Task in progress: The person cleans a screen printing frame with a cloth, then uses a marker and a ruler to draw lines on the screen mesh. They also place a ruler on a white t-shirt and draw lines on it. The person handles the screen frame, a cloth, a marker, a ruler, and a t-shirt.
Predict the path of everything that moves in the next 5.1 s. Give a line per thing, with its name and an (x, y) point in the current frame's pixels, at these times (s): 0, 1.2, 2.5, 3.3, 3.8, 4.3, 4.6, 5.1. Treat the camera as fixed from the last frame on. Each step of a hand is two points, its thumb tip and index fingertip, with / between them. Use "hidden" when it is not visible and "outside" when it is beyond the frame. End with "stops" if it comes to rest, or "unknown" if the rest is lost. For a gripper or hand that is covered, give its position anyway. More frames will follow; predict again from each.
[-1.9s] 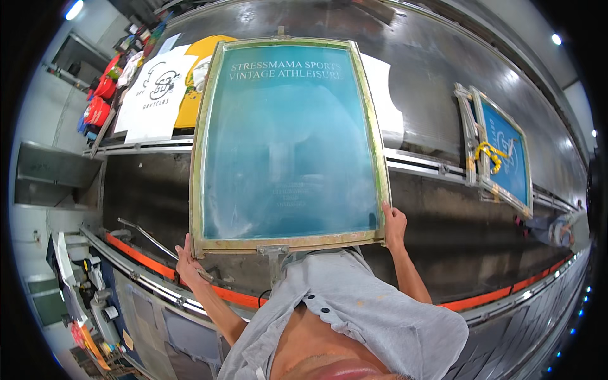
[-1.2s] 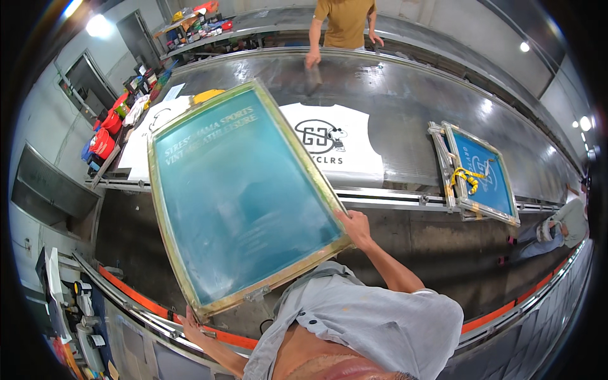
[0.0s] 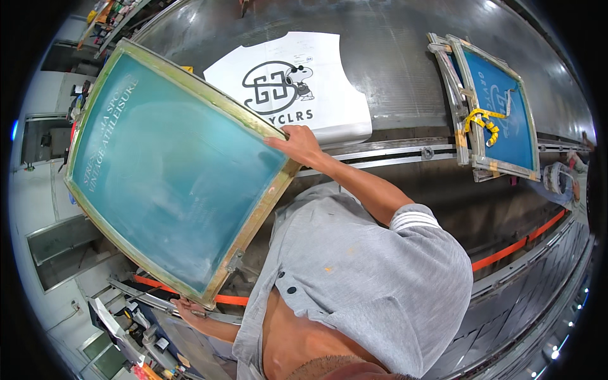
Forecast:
teal screen printing frame with text: (176, 173) (291, 68) (288, 75) (276, 68) stops
metal T-handle wrench: hidden (202, 135) (202, 137) (180, 202) (153, 134) (156, 139) stops
left hand: (170, 301)/(184, 305) (214, 134)/(222, 127) (230, 146)/(227, 139) (221, 196)/(220, 200) (182, 254)/(184, 254) (182, 242)/(189, 248) (109, 195)/(112, 196) (110, 160)/(110, 161)
right hand: (266, 142)/(288, 145) (386, 86)/(396, 89) (382, 93)/(393, 88) (203, 182)/(206, 184) (180, 120)/(185, 117) (137, 138)/(140, 135) (128, 156)/(131, 153) (132, 184)/(135, 183)

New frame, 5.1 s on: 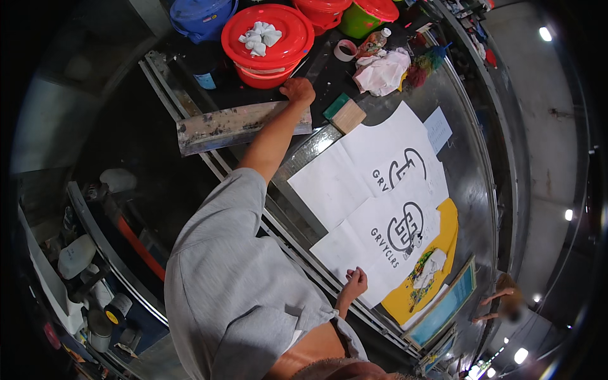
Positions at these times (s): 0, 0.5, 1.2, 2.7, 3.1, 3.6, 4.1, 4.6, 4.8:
long clear ruler: (318, 62) (333, 65) (360, 80) (161, 302) (113, 244) (131, 153) (153, 104) (173, 30) (183, 7)
left hand: (305, 86)/(297, 81) (326, 90)/(326, 91) (334, 89)/(340, 88) (219, 300)/(211, 292) (168, 272)/(169, 270) (113, 212)/(115, 211) (78, 128)/(79, 128) (119, 30)/(119, 31) (142, 6)/(142, 9)
right hand: (358, 270)/(356, 267) (351, 256)/(349, 253) (340, 248)/(338, 245) (165, 268)/(165, 267) (122, 221)/(124, 221) (91, 121)/(92, 120) (157, 93)/(160, 99) (171, 64)/(174, 77) (183, 26)/(182, 35)

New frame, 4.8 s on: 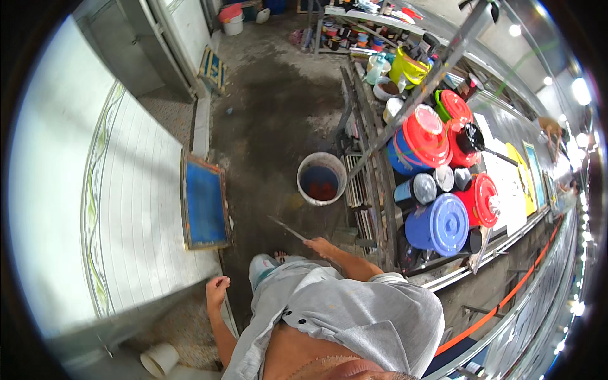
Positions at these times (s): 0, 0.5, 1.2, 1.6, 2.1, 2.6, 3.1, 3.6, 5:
long clear ruler: (293, 233) (231, 99) (325, 14) outside outside outside outside outside (299, 113)
left hand: (226, 279)/(226, 278) (239, 98)/(240, 102) (329, 4)/(329, 6) outside outside outside outside outside (299, 95)/(303, 93)
right hand: (303, 242)/(307, 247) (244, 103)/(241, 113) (331, 6)/(320, 10) (371, 19)/(365, 22) (429, 22)/(427, 23) (416, 12)/(415, 12) (410, 4)/(410, 4) outside (237, 88)/(236, 86)

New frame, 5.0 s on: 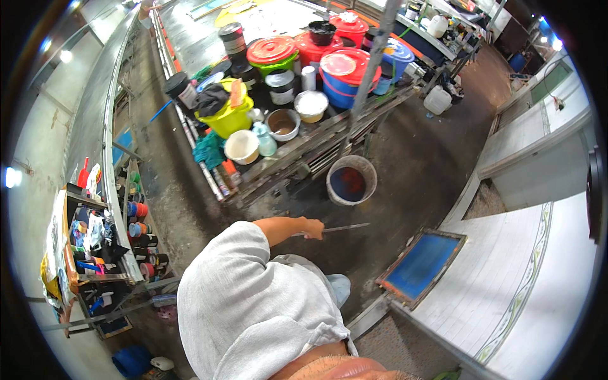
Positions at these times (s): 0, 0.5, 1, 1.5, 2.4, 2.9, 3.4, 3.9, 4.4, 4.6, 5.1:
stained white cloth: hidden hidden hidden hidden (245, 7) (245, 7) (244, 9) outside outside outside outside
long clear ruler: (333, 229) (376, 194) (434, 122) (442, 56) (339, 1) (292, 0) (268, 8) stops
black and silver marker: hidden (453, 250) hidden hidden (361, 12) outside outside outside outside outside (230, 2)
left hand: (318, 239)/(310, 238) (366, 209)/(360, 212) (433, 134)/(427, 136) (445, 63)/(443, 65) (330, 2)/(333, 4) (289, 5)/(288, 7) (246, 19)/(246, 24) outside outside outside/(243, 2) outside/(245, 2)
right hand: (330, 317)/(329, 320) (450, 247)/(449, 248) (464, 189)/(463, 192) (461, 114)/(463, 117) (362, 9)/(360, 12) outside outside outside outside outside (228, 7)/(223, 8)

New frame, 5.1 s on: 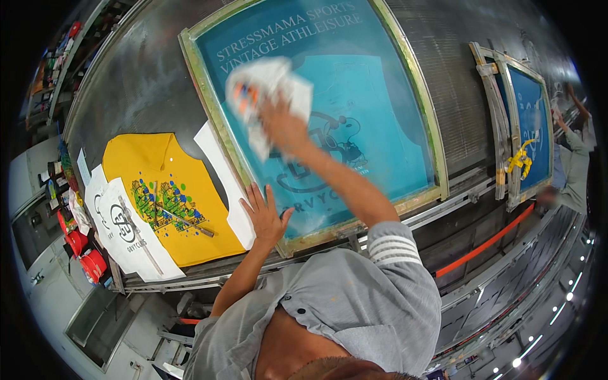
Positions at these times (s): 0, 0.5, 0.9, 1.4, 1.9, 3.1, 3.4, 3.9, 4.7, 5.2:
stained white cloth: (268, 98) (283, 70) (304, 201) (380, 89) (312, 206) (289, 293) (319, 254) (281, 114) (362, 194) (315, 238)
black and silver marker: (323, 127) (276, 88) hidden hidden hidden (303, 266) (332, 242) (339, 218) (348, 187) (326, 211)
left hand: (293, 208)/(266, 186) (293, 209)/(261, 188) (293, 217)/(257, 192) (290, 210)/(260, 188) (285, 203)/(258, 182) (281, 190)/(263, 172) (271, 182)/(255, 164) (257, 186)/(241, 171) (249, 184)/(238, 171) (314, 235)/(297, 213)
right hand: (278, 120)/(274, 102) (289, 94)/(280, 74) (315, 221)/(301, 210) (369, 96)/(376, 77) (310, 226)/(313, 207) (308, 278)/(307, 275) (333, 250)/(326, 239) (277, 122)/(269, 107) (355, 193)/(352, 175) (320, 224)/(315, 220)

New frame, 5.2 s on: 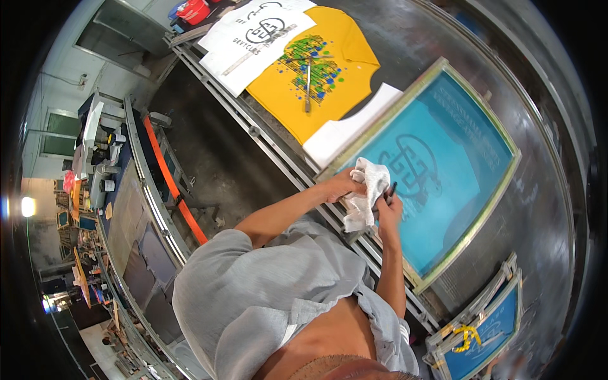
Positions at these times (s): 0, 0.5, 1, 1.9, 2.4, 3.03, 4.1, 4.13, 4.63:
stained white cloth: (365, 193) (274, 62) (270, 68) stops
black and silver marker: (390, 193) (384, 184) (360, 173) (411, 215) (382, 202) (416, 228) (492, 209) (490, 210) (485, 207)
left hand: (368, 191)/(373, 174) (276, 68)/(268, 56) (327, 133)/(322, 132) (332, 171)/(333, 162) (381, 195)/(387, 191) (402, 226)/(389, 238) (387, 224)/(382, 225) stops
right hand: (378, 192)/(376, 189) (373, 175)/(370, 176) (353, 169)/(351, 169) (401, 214)/(400, 213) (383, 205)/(387, 201) (415, 218)/(408, 225) (491, 207)/(492, 209) (490, 207)/(491, 210) (486, 205)/(485, 207)

